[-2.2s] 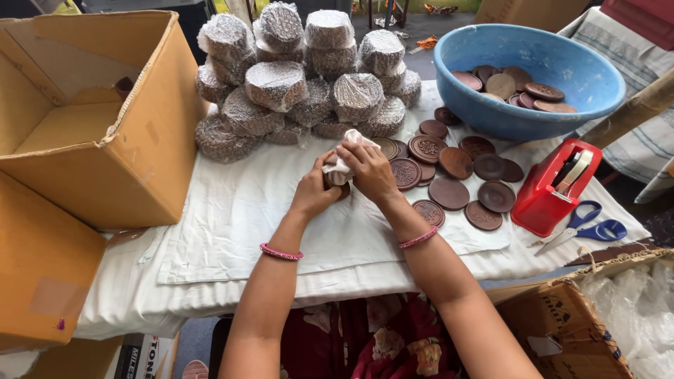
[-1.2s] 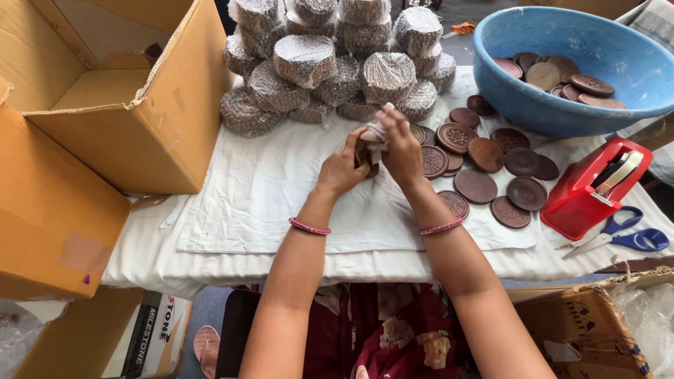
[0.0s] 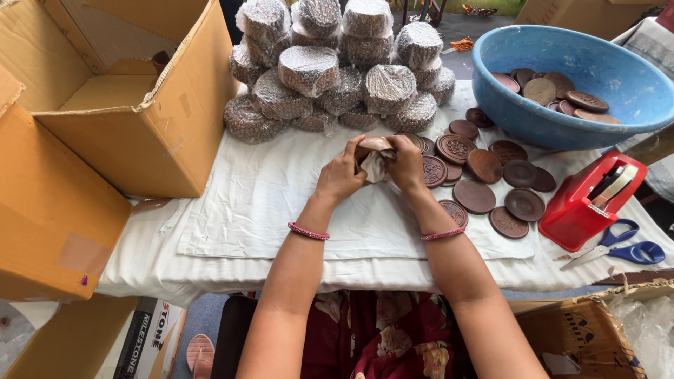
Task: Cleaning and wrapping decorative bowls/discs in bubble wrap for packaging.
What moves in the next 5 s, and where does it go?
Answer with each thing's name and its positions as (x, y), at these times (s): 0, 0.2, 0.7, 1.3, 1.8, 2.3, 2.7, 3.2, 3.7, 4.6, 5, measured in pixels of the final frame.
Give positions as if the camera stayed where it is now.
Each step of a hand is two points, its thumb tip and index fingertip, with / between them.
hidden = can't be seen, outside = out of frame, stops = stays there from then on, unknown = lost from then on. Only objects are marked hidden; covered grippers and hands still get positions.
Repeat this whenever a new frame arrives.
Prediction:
white wiping cloth: (375, 157) (380, 138) (375, 155) (374, 149) (374, 155) (366, 154) (371, 143) (371, 141) (386, 135) (376, 140) (381, 136)
left hand: (362, 171)/(359, 133) (365, 171)/(361, 135) (362, 168)/(358, 132) (361, 168)/(355, 134) (359, 169)/(356, 131) (358, 155)/(354, 140) (356, 157)/(354, 146) (360, 161)/(352, 146) (376, 178)/(362, 133) (367, 174)/(358, 133) (372, 176)/(363, 142)
right hand: (384, 155)/(386, 137) (377, 149)/(375, 137) (384, 149)/(385, 135) (384, 149)/(384, 137) (385, 150)/(388, 138) (376, 154)/(373, 141) (372, 158)/(365, 145) (371, 157)/(365, 145) (374, 150)/(368, 134) stops

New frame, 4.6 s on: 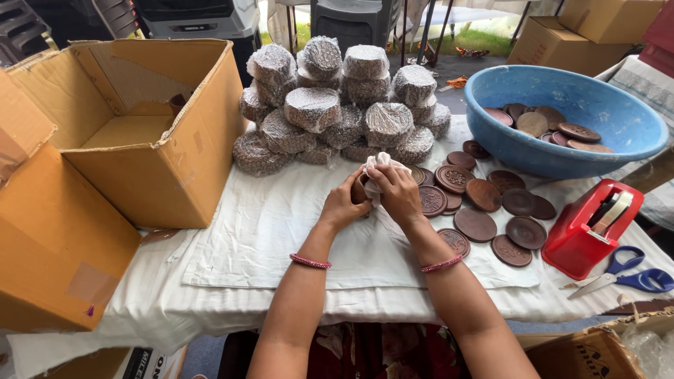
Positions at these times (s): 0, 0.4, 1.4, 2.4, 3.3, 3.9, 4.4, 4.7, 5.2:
white wiping cloth: (378, 169) (382, 166) (376, 177) (379, 172) (432, 169) (407, 171) (360, 176) (384, 166) (365, 174)
round wooden coaster holder bowl: (362, 191) (366, 197) (364, 190) (371, 188) (319, 175) (300, 179) stops
carved brown wooden coaster: (431, 200) (431, 200) (431, 200) (431, 200) (431, 200) (378, 198) (344, 167) (364, 180) (344, 168)
left hand: (370, 201)/(361, 164) (374, 203)/(366, 172) (376, 201)/(365, 171) (382, 208)/(368, 165) (320, 170)/(301, 160) (394, 212)/(380, 173) (318, 163)/(350, 154) (350, 170)/(371, 165) (320, 164)/(344, 158)
right hand: (379, 182)/(373, 167) (378, 182)/(370, 168) (380, 180)/(373, 165) (387, 182)/(384, 163) (440, 169)/(441, 166) (417, 175)/(413, 164) (351, 205)/(346, 169) (378, 181)/(378, 149) (364, 184)/(368, 161)

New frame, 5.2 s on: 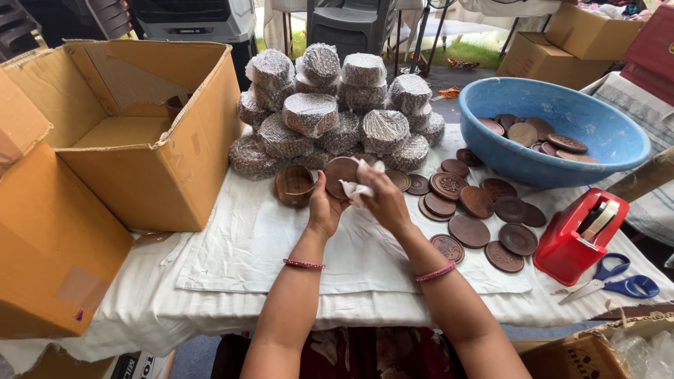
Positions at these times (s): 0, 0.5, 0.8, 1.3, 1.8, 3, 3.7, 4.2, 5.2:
white wiping cloth: (361, 183) (352, 194) (377, 183) (372, 183) (368, 183) (352, 193) (351, 202) (359, 183) (350, 217)
carved brown wooden coaster: (341, 177) (349, 184) (361, 197) (353, 190) (346, 191) (346, 179) (338, 181) (343, 192) (339, 184)
left hand: (317, 172)/(340, 167) (324, 176)/(350, 174) (346, 178)/(368, 177) (331, 174)/(356, 170) (333, 175)/(356, 170) (324, 172)/(344, 166) (310, 173)/(338, 171) (333, 177)/(353, 173) (315, 173)/(337, 166)
right hand: (360, 193)/(364, 170) (349, 214)/(341, 207) (376, 184)/(385, 163) (370, 193)/(362, 179) (359, 199)/(353, 181) (356, 212)/(342, 196) (356, 216)/(344, 212) (355, 205)/(338, 183) (351, 215)/(344, 205)

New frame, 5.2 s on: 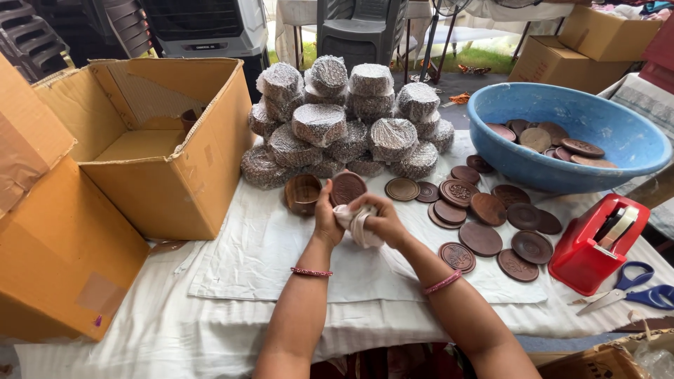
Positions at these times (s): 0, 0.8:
white wiping cloth: (359, 223) (364, 187)
right hand: (360, 222)/(353, 211) (367, 193)/(364, 177)

